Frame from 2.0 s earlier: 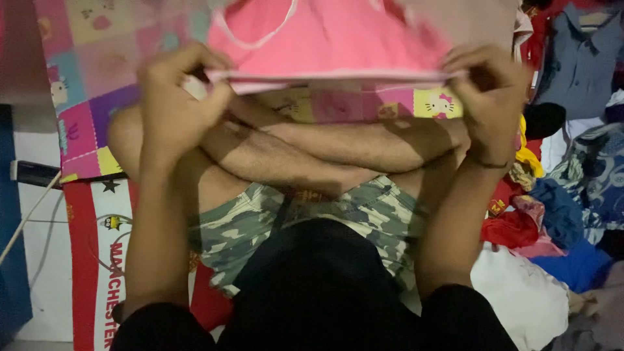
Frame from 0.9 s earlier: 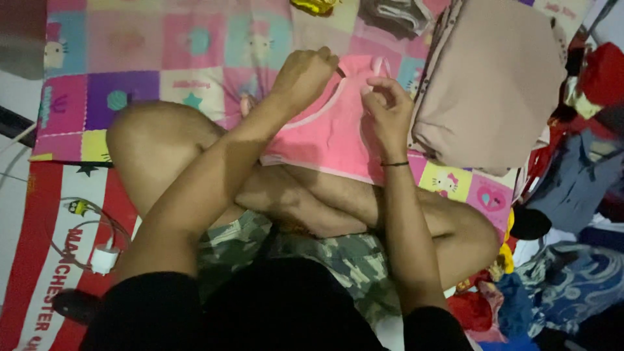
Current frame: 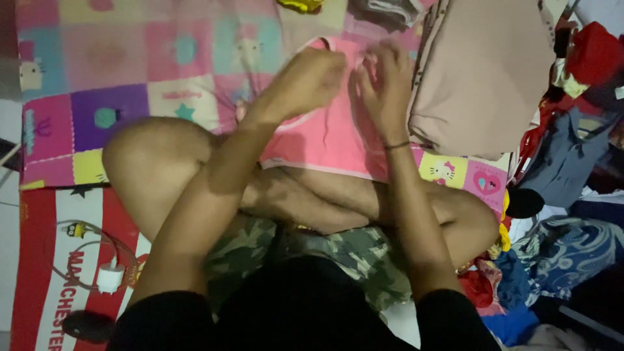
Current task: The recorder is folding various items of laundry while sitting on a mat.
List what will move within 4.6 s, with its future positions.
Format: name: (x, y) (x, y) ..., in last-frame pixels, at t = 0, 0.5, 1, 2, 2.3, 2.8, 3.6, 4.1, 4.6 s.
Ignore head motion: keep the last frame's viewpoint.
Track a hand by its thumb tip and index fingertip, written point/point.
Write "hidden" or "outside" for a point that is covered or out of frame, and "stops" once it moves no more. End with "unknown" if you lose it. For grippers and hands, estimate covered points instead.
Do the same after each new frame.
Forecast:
pink underwear with white trim: (333, 122) (344, 103) (350, 102) (322, 86) (319, 84) (322, 92) (350, 103) (360, 103) (357, 100)
left hand: (335, 73)/(337, 66) (313, 76)/(300, 81) (318, 83)/(306, 65) (245, 27)/(235, 25) (247, 24)/(227, 23) (261, 56)/(255, 19) (295, 91)/(289, 78) (358, 96)/(351, 100) (342, 114)/(326, 100)
right hand: (362, 64)/(368, 53) (395, 45)/(397, 40) (350, 145)/(352, 136) (401, 106)/(409, 107) (403, 114)/(405, 106) (299, 131)/(299, 112) (317, 120)/(334, 97) (357, 118)/(370, 100) (356, 139)/(376, 120)

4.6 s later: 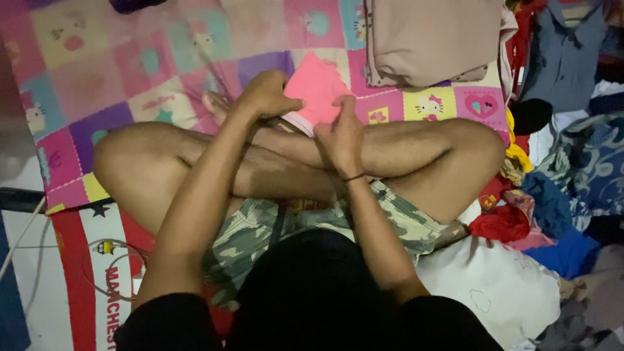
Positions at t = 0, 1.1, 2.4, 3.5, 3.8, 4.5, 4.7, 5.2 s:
pink underwear with white trim: (317, 90) outside outside stops
white rolled socks: (471, 212) (471, 212) (471, 212) (474, 220) (492, 236) (453, 232) (460, 225) (439, 182)
left hand: (301, 106)/(285, 98) (282, 83)/(275, 54) (322, 108)/(319, 89) (429, 207)/(443, 196) (454, 235)/(473, 211) (426, 207)/(431, 205) (424, 203)/(425, 201) (411, 181)/(407, 162)
right hand: (322, 125)/(335, 102) outside (399, 152)/(397, 143) (450, 224)/(457, 218) (454, 237)/(467, 221) (465, 236)/(459, 229) (440, 233)/(454, 213) (403, 184)/(430, 170)

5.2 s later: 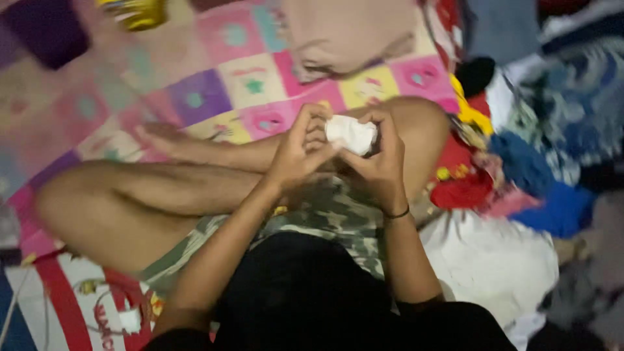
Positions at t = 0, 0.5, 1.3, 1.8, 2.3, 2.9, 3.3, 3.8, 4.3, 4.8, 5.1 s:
white rolled socks: (350, 135) (233, 106) (310, 108) (312, 104) (336, 66) hidden hidden hidden hidden hidden hidden
black rolled socks: (475, 75) (440, 24) (444, 82) (438, 74) outside stops
red underwear with printed front: (462, 190) (462, 190) (462, 190) (462, 190) (462, 190) (445, 156) (448, 164) (339, 151) (149, 107) (128, 90) (144, 111)
left hand: (338, 141)/(328, 122) (239, 113)/(231, 101) (295, 115)/(288, 102) (292, 107)/(287, 100) (316, 78)/(304, 80) (395, 56)/(391, 57) (409, 112)/(409, 103) (335, 145)/(343, 116) (117, 102)/(108, 83) (139, 110)/(132, 104) (134, 123)/(132, 114)
right hand: (335, 147)/(358, 121) (429, 21)/(448, 0) (470, 83)/(443, 61) (436, 81)/(460, 56) (424, 56)/(432, 46) (474, 146)/(474, 141) (454, 169)/(465, 165) (338, 172)/(359, 162) (225, 103)/(225, 90) (158, 76)/(164, 61) (180, 104)/(172, 69)

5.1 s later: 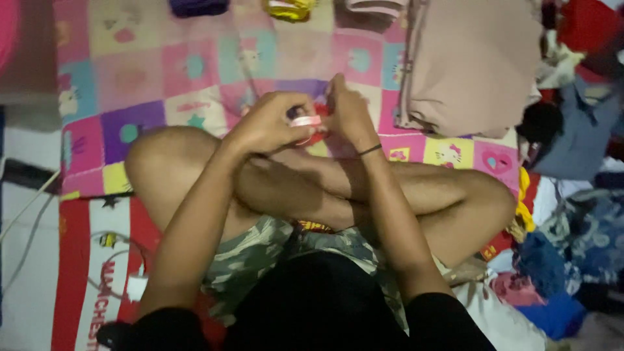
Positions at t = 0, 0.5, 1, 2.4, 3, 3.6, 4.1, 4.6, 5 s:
red underwear with printed front: (312, 122) (363, 101) (388, 87) (401, 84) (347, 85) (345, 97) (343, 83) (349, 100) (347, 116)
left hand: (314, 135)/(311, 124) (296, 89)/(293, 82) (306, 75)/(313, 61) (309, 77)/(326, 66) (289, 94)/(294, 82) (328, 107)/(316, 87) (327, 57)/(327, 40) (307, 128)/(314, 119) (325, 96)/(314, 83)
right hand: (318, 119)/(334, 90) (415, 116)/(421, 112) (432, 109)/(454, 92) (454, 101)/(449, 99) (393, 127)/(389, 115) (368, 95)/(377, 81) (357, 47)/(364, 40) (354, 132)/(351, 125) (354, 128)/(366, 108)

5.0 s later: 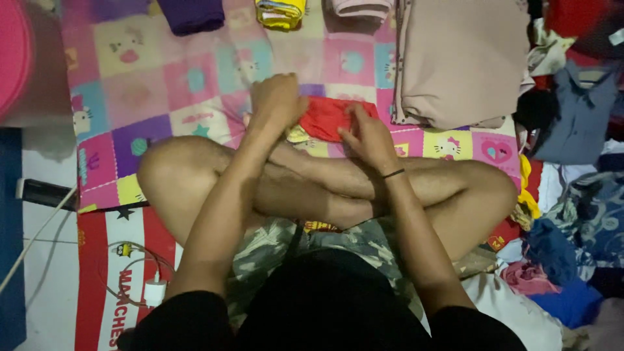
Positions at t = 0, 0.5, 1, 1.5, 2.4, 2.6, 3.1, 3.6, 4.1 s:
red underwear with printed front: (330, 119) (338, 121) (332, 122) (344, 114) (343, 117) (333, 112) outside outside outside
left hand: (308, 103)/(298, 92) (297, 119)/(289, 114) (314, 110)/(297, 108) (329, 118)/(313, 116) (341, 127)/(338, 109) (344, 119)/(333, 115) (269, 30)/(269, 35) (279, 35)/(262, 28) (281, 32)/(264, 21)
right hand: (338, 132)/(349, 113) (311, 139)/(315, 129) (327, 131)/(337, 118) (326, 143)/(334, 126) (348, 138)/(355, 122) (326, 146)/(335, 112) outside (256, 29)/outside (260, 31)/outside

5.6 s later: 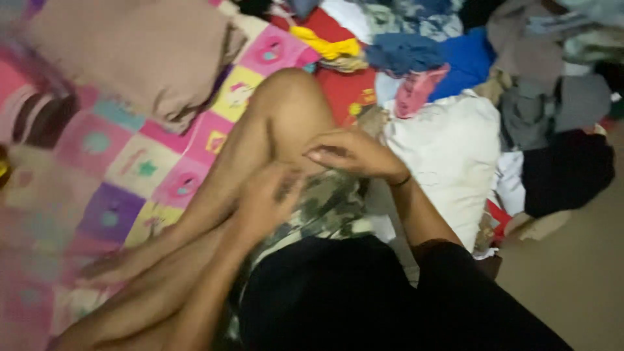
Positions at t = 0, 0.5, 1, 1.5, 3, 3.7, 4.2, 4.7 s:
blue underwear: (404, 54) (404, 54) (391, 92) (379, 103) (194, 170) (138, 142) (173, 145) (181, 130)
left hand: (298, 186)/(296, 166) (375, 139)/(372, 124) (380, 92)/(370, 82) (361, 100)/(363, 67) (136, 188)/(124, 179) (103, 187)/(85, 200) (129, 195)/(116, 188) (137, 185)/(125, 188)
right hand: (315, 159)/(308, 153) (412, 58)/(422, 27) (404, 116)/(399, 95) (386, 123)/(383, 104) (236, 145)/(244, 125) (182, 89)/(168, 80) (196, 101)/(177, 96) (213, 71)/(212, 60)

